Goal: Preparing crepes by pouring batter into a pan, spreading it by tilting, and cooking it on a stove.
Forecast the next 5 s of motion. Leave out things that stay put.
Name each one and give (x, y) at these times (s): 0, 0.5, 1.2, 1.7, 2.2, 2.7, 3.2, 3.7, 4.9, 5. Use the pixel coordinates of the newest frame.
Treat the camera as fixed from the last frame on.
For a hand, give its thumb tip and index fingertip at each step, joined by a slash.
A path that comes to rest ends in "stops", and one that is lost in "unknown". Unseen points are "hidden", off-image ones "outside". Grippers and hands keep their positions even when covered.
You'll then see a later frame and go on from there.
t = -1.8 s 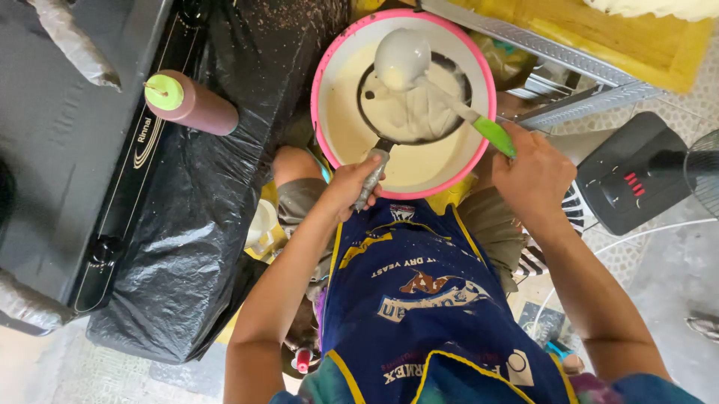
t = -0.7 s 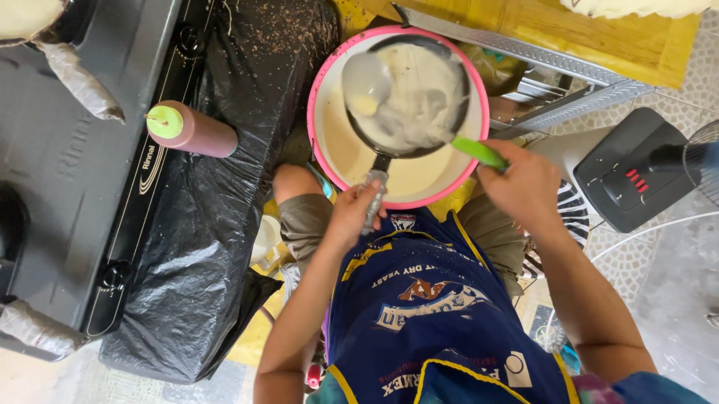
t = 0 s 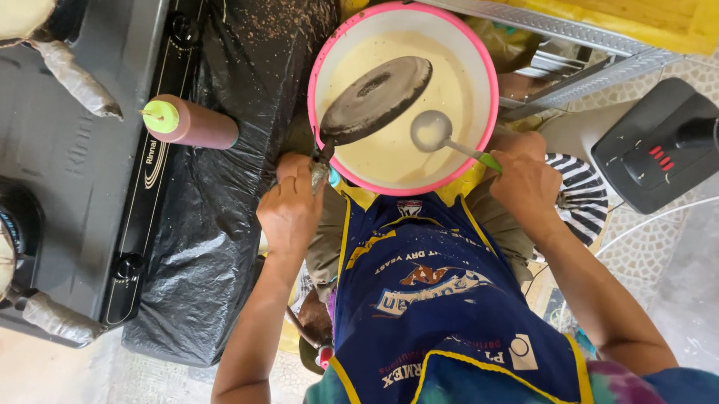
small black frying pan with wrapped handle: (374, 101) (394, 104) (382, 87) (198, 5) outside outside outside (73, 79) stops
small black frying pan with wrapped handle: (22, 16) (22, 16) (22, 16) outside outside outside outside outside (313, 145) (358, 138)
metal ladle with green handle: (456, 146) (453, 163) (469, 172) stops
chocolate squeeze bottle with green cap: (191, 123) (191, 123) (191, 123) (191, 123) (191, 123) (191, 123) (191, 123) (191, 123) (375, 119) (419, 154)
left hand: (325, 179)/(303, 166) (332, 180)/(320, 166) (363, 177)/(367, 198) (185, 93)/(210, 114) (62, 56)/(98, 70) (44, 70)/(71, 68) (19, 81)/(64, 78) (179, 147)/(199, 188) (333, 239)/(327, 254) (359, 227)/(349, 244)
right hand: (502, 173)/(492, 157) (490, 182)/(477, 166) (135, 56)/(167, 55) outside (418, 12)/(377, 14) outside outside outside (350, 142)/(352, 87) (399, 188)/(407, 137)

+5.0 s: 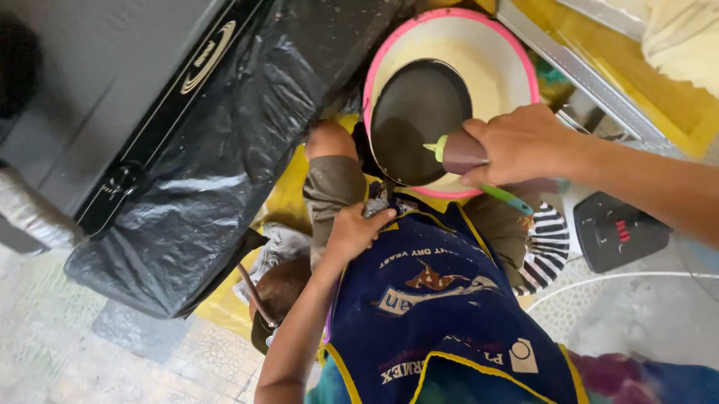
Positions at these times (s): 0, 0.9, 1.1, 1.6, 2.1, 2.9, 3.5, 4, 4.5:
small black frying pan with wrapped handle: (420, 123) (447, 118) (434, 113) (168, 54) (418, 69) (440, 80) (438, 49) (458, 40) (492, 89)
metal ladle with green handle: (503, 198) (503, 198) (503, 198) (503, 198) (471, 175) (553, 137) (554, 75) (545, 96) (547, 96)
chocolate squeeze bottle with green cap: (489, 157) (519, 155) (498, 104) (354, 41) (296, 36) stops
left hand: (394, 211)/(376, 226) (416, 208)/(398, 222) (407, 207)/(394, 221) (290, 189)/(274, 215) (378, 197)/(350, 213) (385, 142)/(354, 145) (401, 116)/(391, 145) (432, 136)/(428, 156) (445, 150)/(430, 169)
right hand: (460, 184)/(476, 138) (479, 169)/(487, 118) (468, 120)/(495, 76) (331, 63)/outside (475, 180)/(490, 162) (613, 180)/(601, 148) (590, 146)/(594, 109) (594, 167)/(587, 129) (560, 163)/(571, 133)

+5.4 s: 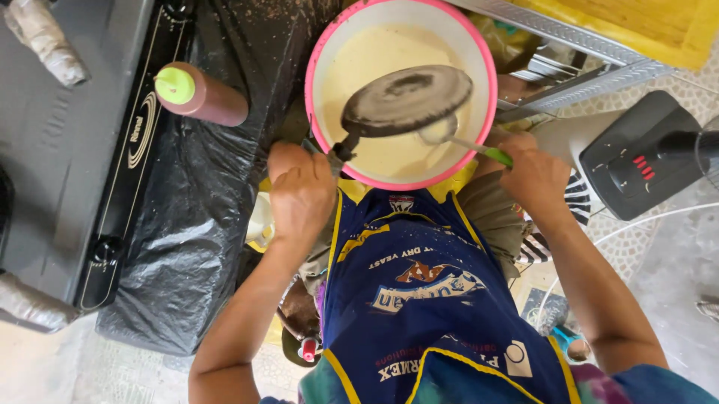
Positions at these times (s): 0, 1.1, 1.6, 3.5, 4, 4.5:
small black frying pan with wrapped handle: (406, 101) (388, 108) (28, 136) outside outside outside
small black frying pan with wrapped handle: (34, 301) (34, 301) outside hidden hidden (342, 10)
metal ladle with green handle: (463, 143) hidden hidden (471, 170) stops
left hand: (325, 164)/(316, 160) (357, 198)/(365, 212) (140, 238)/(157, 253) outside/(24, 269) outside/(13, 272) (210, 262)/(215, 232)
right hand: (508, 169)/(502, 156) (113, 276)/(141, 258) outside unknown

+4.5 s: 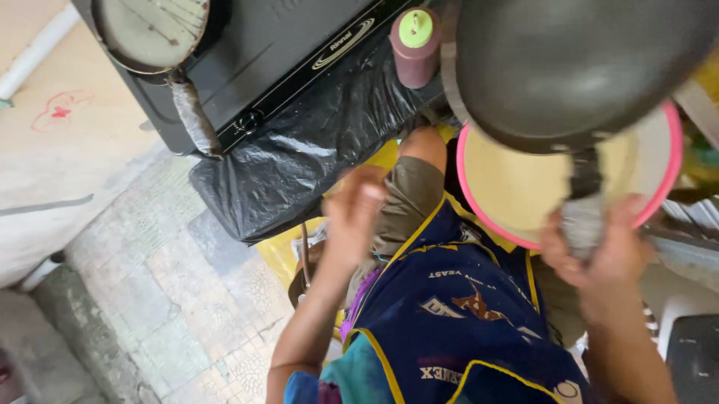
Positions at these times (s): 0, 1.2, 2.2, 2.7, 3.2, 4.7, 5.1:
small black frying pan with wrapped handle: (579, 56) (524, 173) (261, 82) (354, 63) (442, 69) (701, 378) (718, 378)
chocolate squeeze bottle with green cap: (416, 48) (588, 184) (434, 55) hidden hidden (395, 50) (395, 50)
red plastic spatula: outside outside outside outside outside outside (662, 340)
left hand: (364, 193)/(370, 171) (464, 250)/(448, 256) (336, 216)/(336, 231) (379, 211)/(380, 208) (422, 206)/(421, 205) (587, 357)/(562, 352) (616, 374)/(576, 341)
right hand: (637, 207)/(557, 229) (539, 204)/(592, 161) (412, 77)/(461, 14) outside outside outside (629, 366)/(650, 359)

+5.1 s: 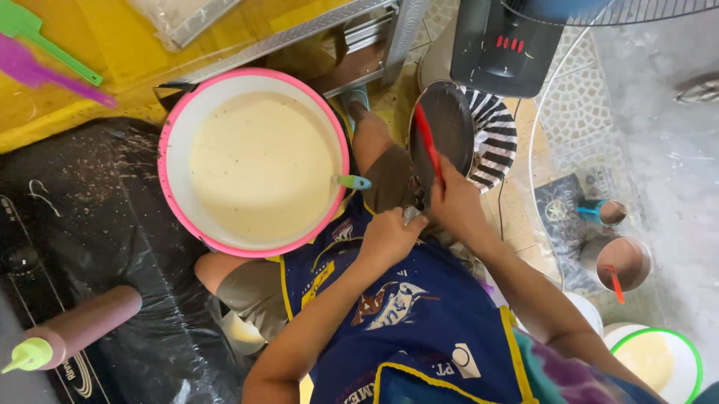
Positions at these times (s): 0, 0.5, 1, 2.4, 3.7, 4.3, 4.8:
small black frying pan with wrapped handle: (442, 137) (366, 142) (129, 286) (217, 228) (180, 208) (225, 191) (233, 174)
metal ladle with green handle: (351, 182) (351, 182) (351, 182) (324, 172) (170, 193) (224, 185) (251, 136)
red plastic spatula: (428, 140) (488, 130) (79, 47) hidden hidden hidden hidden
left hand: (425, 215)/(405, 222) (353, 252)/(348, 265) (246, 361)/(251, 366) (264, 296)/(266, 305) (249, 273)/(264, 275) (246, 245)/(265, 255) (274, 262)/(280, 269)
right hand: (439, 181)/(440, 158) (497, 156)/(495, 144) (140, 64)/(116, 32) (347, 161)/(352, 160) (278, 165)/(238, 158) (317, 176)/(286, 160) (345, 148)/(321, 120)

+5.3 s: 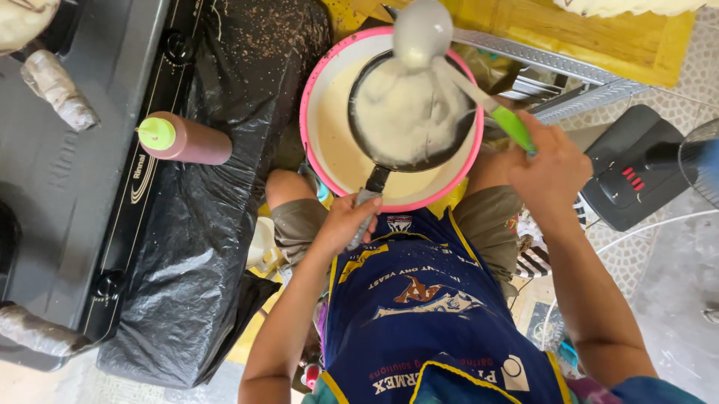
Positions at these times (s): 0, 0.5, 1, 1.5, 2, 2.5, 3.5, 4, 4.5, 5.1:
small black frying pan with wrapped handle: (22, 17) (22, 17) (22, 17) (22, 17) (22, 17) (22, 17) (22, 17) (22, 17) outside outside
small black frying pan with wrapped handle: (411, 111) (387, 133) (363, 133) (358, 124) (367, 89) (356, 97) (389, 76) (407, 54) outside outside
metal ladle with green handle: (470, 88) (455, 164) (445, 187) (456, 186) stops
left hand: (379, 199)/(374, 211) (303, 207)/(312, 216) (363, 205)/(364, 222) (348, 230)/(369, 236) (292, 363)/(280, 383) (309, 368)/(315, 372) (269, 274)/(263, 272) (198, 202)/(180, 196) (36, 43)/(79, 75) outside/(40, 191)
right hand: (519, 148)/(524, 111) (501, 196)/(487, 174) (462, 203)/(453, 187) (367, 214)/(356, 198) (415, 177)/(395, 161) (411, 191)/(386, 171) (451, 172)/(430, 155) (455, 168)/(441, 148) (373, 97)/(360, 85) (104, 38)/(120, 46)

